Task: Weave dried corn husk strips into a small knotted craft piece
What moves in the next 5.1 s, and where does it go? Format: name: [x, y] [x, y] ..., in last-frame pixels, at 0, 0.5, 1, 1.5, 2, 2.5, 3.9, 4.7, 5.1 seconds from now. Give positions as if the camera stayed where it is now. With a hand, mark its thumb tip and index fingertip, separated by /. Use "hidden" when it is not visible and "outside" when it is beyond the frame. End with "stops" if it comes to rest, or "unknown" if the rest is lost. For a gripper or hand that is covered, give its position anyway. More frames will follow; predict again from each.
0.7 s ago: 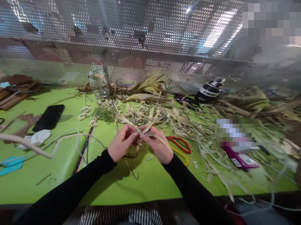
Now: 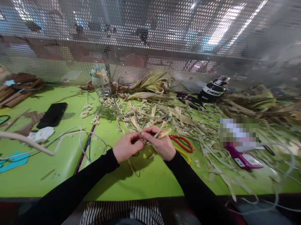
knotted corn husk strip piece: [142, 136] [147, 141] [143, 135] [141, 134] [138, 129] [139, 138] [138, 127] [137, 127] [141, 131]
left hand: [147, 139]/[144, 142] [150, 142]/[146, 147] [144, 134]/[144, 137] [140, 129]/[144, 134] [138, 125]/[141, 129] [143, 143]/[142, 148] [139, 128]/[142, 127] [135, 128]/[138, 124] [145, 135]/[143, 138]
right hand: [143, 133]/[143, 132] [145, 130]/[147, 132] [145, 128]/[142, 131] [143, 131]/[140, 131] [143, 131]/[142, 134] [140, 137]/[138, 136] [138, 137]/[142, 147] [147, 123]/[144, 132] [145, 126]/[143, 129]

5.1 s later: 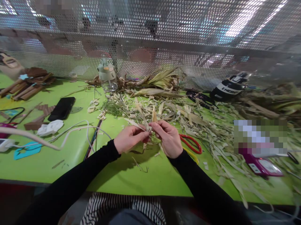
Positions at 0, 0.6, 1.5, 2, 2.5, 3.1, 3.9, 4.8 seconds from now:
knotted corn husk strip piece: [148, 129] [150, 135] [145, 128] [147, 128] [147, 129] [147, 129] [153, 139] [145, 127]
left hand: [152, 134]/[149, 136] [153, 133]/[144, 145] [147, 129]/[143, 128] [147, 132]/[144, 130] [147, 131]/[145, 137] [145, 130]/[147, 131] [152, 144]/[155, 147] [145, 128]/[145, 131]
right hand: [152, 124]/[150, 127] [150, 125]/[151, 131] [148, 128]/[147, 129] [150, 126]/[149, 129] [148, 127]/[148, 129] [159, 121]/[156, 131] [152, 128]/[154, 131] [146, 133]/[149, 139]

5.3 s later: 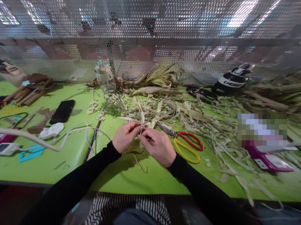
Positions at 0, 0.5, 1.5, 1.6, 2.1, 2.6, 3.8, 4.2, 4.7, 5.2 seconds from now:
knotted corn husk strip piece: [142, 126] [146, 128] [145, 129] [147, 129] [148, 136] [145, 127] [148, 131] [141, 127] [146, 129] [146, 128]
left hand: [142, 126]/[144, 126] [150, 129]/[150, 135] [149, 129]/[150, 134] [150, 133]/[148, 140] [154, 142]/[150, 153] [145, 130]/[148, 129] [152, 134]/[151, 136] [143, 126]/[147, 128] [148, 133]/[151, 132] [144, 131]/[146, 131]
right hand: [141, 134]/[149, 142] [149, 124]/[147, 128] [153, 123]/[153, 123] [149, 127]/[151, 126] [146, 129]/[148, 135] [150, 126]/[153, 126] [152, 126]/[152, 129] [152, 126]/[154, 127] [149, 127]/[150, 129] [146, 132]/[148, 135]

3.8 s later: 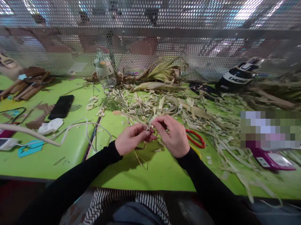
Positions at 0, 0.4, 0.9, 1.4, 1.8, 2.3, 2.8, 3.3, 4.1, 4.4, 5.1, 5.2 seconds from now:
knotted corn husk strip piece: [149, 128] [143, 123] [147, 125] [147, 124] [146, 125] [149, 126] [146, 126] [147, 126] [146, 130] [146, 127] stops
left hand: [154, 131]/[152, 133] [145, 122]/[148, 125] [150, 130]/[153, 129] [145, 128]/[147, 127] [145, 127]/[149, 127] [149, 127]/[150, 133] [148, 123]/[146, 127] [147, 123]/[142, 123] [140, 120]/[136, 121] [144, 122]/[140, 124] [148, 124]/[143, 123] [151, 128]/[146, 126]
right hand: [154, 122]/[154, 126] [153, 123]/[156, 124] [151, 124]/[152, 125] [148, 129]/[150, 132] [146, 132]/[147, 138] [153, 123]/[152, 127] [149, 126]/[149, 127] [145, 131]/[147, 125] [149, 133]/[153, 131] [147, 132]/[152, 127] [146, 130]/[150, 124] [147, 130]/[150, 124]

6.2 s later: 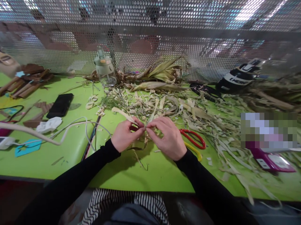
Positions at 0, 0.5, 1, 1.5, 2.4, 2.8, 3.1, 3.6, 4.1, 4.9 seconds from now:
left hand: [147, 129]/[142, 129] [148, 130]/[143, 128] [148, 128]/[143, 126] [143, 122]/[139, 122] [147, 125]/[144, 126] [144, 121]/[143, 122] [145, 125]/[145, 121] [148, 128]/[144, 127] [144, 123]/[142, 124] [147, 126]/[142, 128]
right hand: [147, 129]/[149, 130] [149, 128]/[147, 127] [149, 128]/[146, 128] [149, 126]/[150, 127] [146, 127]/[146, 126] [145, 128]/[144, 125] [146, 128]/[146, 127] [144, 127]/[147, 138] [145, 131]/[147, 130] [149, 126]/[147, 128]

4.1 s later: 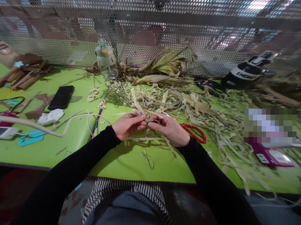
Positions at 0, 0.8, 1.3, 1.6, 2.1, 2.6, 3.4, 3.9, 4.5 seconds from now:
left hand: [146, 116]/[144, 117] [150, 119]/[145, 121] [147, 116]/[143, 118] [148, 117]/[148, 118] [148, 113]/[149, 115] [150, 114]/[152, 112] [146, 110]/[148, 110] stops
right hand: [148, 124]/[150, 123] [152, 120]/[150, 121] [148, 123]/[148, 123] [148, 122]/[148, 121] [152, 122]/[153, 123] [149, 120]/[149, 124] [147, 118]/[147, 123] [153, 122]/[151, 130] [151, 122]/[148, 128]

